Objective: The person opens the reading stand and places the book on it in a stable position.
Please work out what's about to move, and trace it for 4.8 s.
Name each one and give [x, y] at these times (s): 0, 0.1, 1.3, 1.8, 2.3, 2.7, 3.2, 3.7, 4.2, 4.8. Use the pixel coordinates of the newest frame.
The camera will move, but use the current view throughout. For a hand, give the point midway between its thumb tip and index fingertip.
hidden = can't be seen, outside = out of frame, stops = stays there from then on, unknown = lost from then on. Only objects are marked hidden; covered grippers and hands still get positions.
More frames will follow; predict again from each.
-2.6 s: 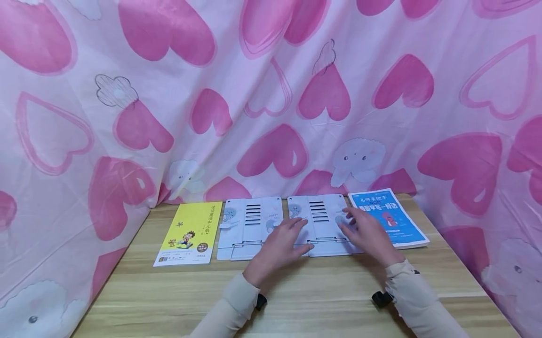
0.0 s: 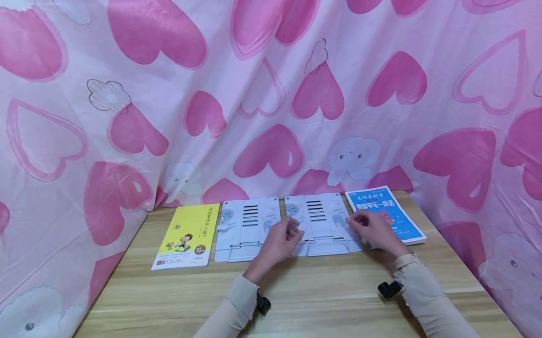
pale blue folding reading stand: [318, 223] [318, 223] [318, 222] [321, 216] [322, 217] [322, 219] [320, 222] [318, 223] [311, 225] [308, 228]
left hand: [303, 231] [298, 227] [299, 225] [287, 213] [289, 212] [290, 210] [286, 212] [287, 208] [289, 198] [315, 230]
right hand: [349, 224] [353, 219] [348, 216] [356, 208] [358, 208] [363, 218] [361, 230] [356, 241] [336, 251] [325, 241]

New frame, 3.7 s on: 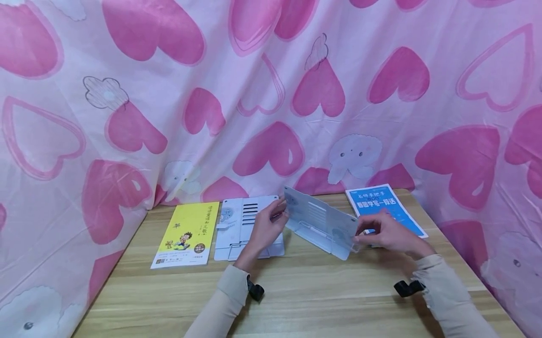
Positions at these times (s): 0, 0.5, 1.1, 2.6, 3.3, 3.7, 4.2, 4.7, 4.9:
pale blue folding reading stand: [318, 222] [311, 224] [308, 227] [304, 208] [318, 216] [313, 218] [314, 216] [320, 213] [325, 211]
left hand: [287, 206] [288, 197] [315, 230] [280, 197] [310, 221] [297, 215] [288, 230] [299, 237] [306, 240]
right hand: [357, 240] [336, 250] [325, 240] [322, 238] [321, 237] [321, 234] [298, 231] [309, 225] [316, 226]

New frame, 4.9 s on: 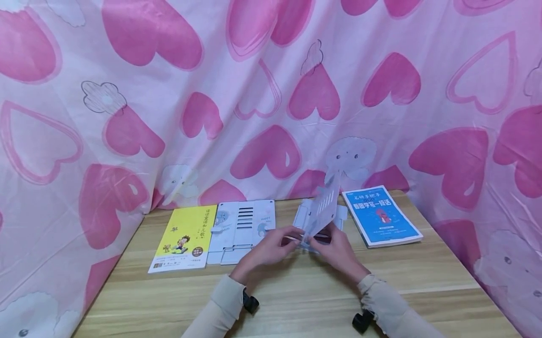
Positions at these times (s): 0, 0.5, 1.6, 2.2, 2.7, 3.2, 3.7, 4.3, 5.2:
left hand: [303, 241] [302, 235] [299, 204] [292, 213] [289, 217] [294, 217] [318, 218] [376, 246] [375, 231]
right hand: [314, 228] [333, 230] [343, 229] [347, 225] [350, 224] [353, 218] [379, 210] [399, 214] [402, 213]

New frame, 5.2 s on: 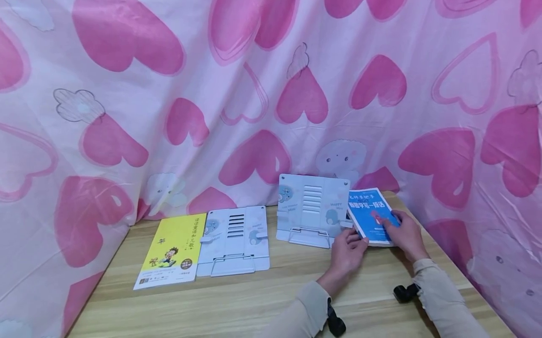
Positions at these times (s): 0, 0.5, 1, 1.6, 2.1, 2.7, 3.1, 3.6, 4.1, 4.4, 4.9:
blue book: [373, 217] [375, 215] [383, 209] [370, 205] [346, 201] [322, 195] [315, 192] [319, 195] [319, 194] [315, 192] [312, 191]
left hand: [368, 234] [370, 237] [377, 238] [351, 234] [317, 225] [293, 215] [287, 213] [290, 215] [290, 213] stops
right hand: [394, 215] [403, 215] [407, 210] [393, 205] [374, 207] [349, 208] [341, 203] [345, 205] [345, 205] [342, 206] [339, 209]

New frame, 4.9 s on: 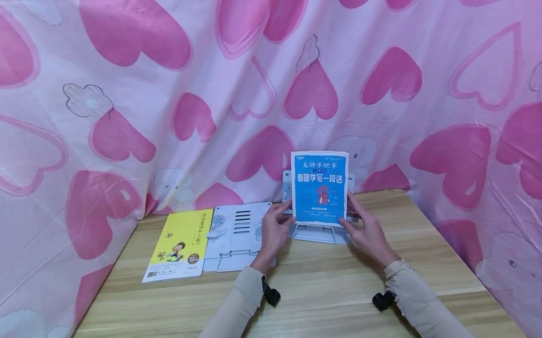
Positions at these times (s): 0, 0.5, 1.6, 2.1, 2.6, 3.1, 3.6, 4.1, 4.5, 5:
pale blue folding reading stand: [318, 233] [318, 233] [317, 234] [318, 234] [319, 234] [329, 237] stops
blue book: [320, 189] [319, 198] [321, 200] [321, 200] [323, 200] [335, 201] [341, 203] stops
left hand: [294, 209] [292, 207] [288, 206] [289, 206] [290, 205] [302, 203] [307, 204] [295, 210] [273, 221] [247, 236]
right hand: [347, 207] [346, 209] [353, 202] [351, 203] [353, 203] [367, 201] [377, 199] [377, 189] [331, 206] [279, 234]

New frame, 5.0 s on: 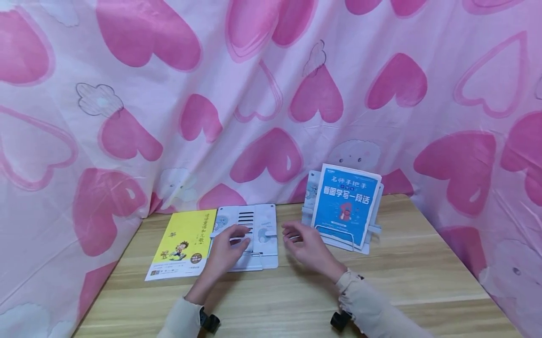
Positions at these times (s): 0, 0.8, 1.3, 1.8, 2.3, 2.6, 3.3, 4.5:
left hand: [250, 237] [226, 260] [228, 265] [228, 269] [229, 269] [231, 269] [233, 263] [216, 226]
right hand: [282, 235] [261, 263] [262, 268] [265, 267] [265, 266] [266, 266] [266, 263] [279, 227]

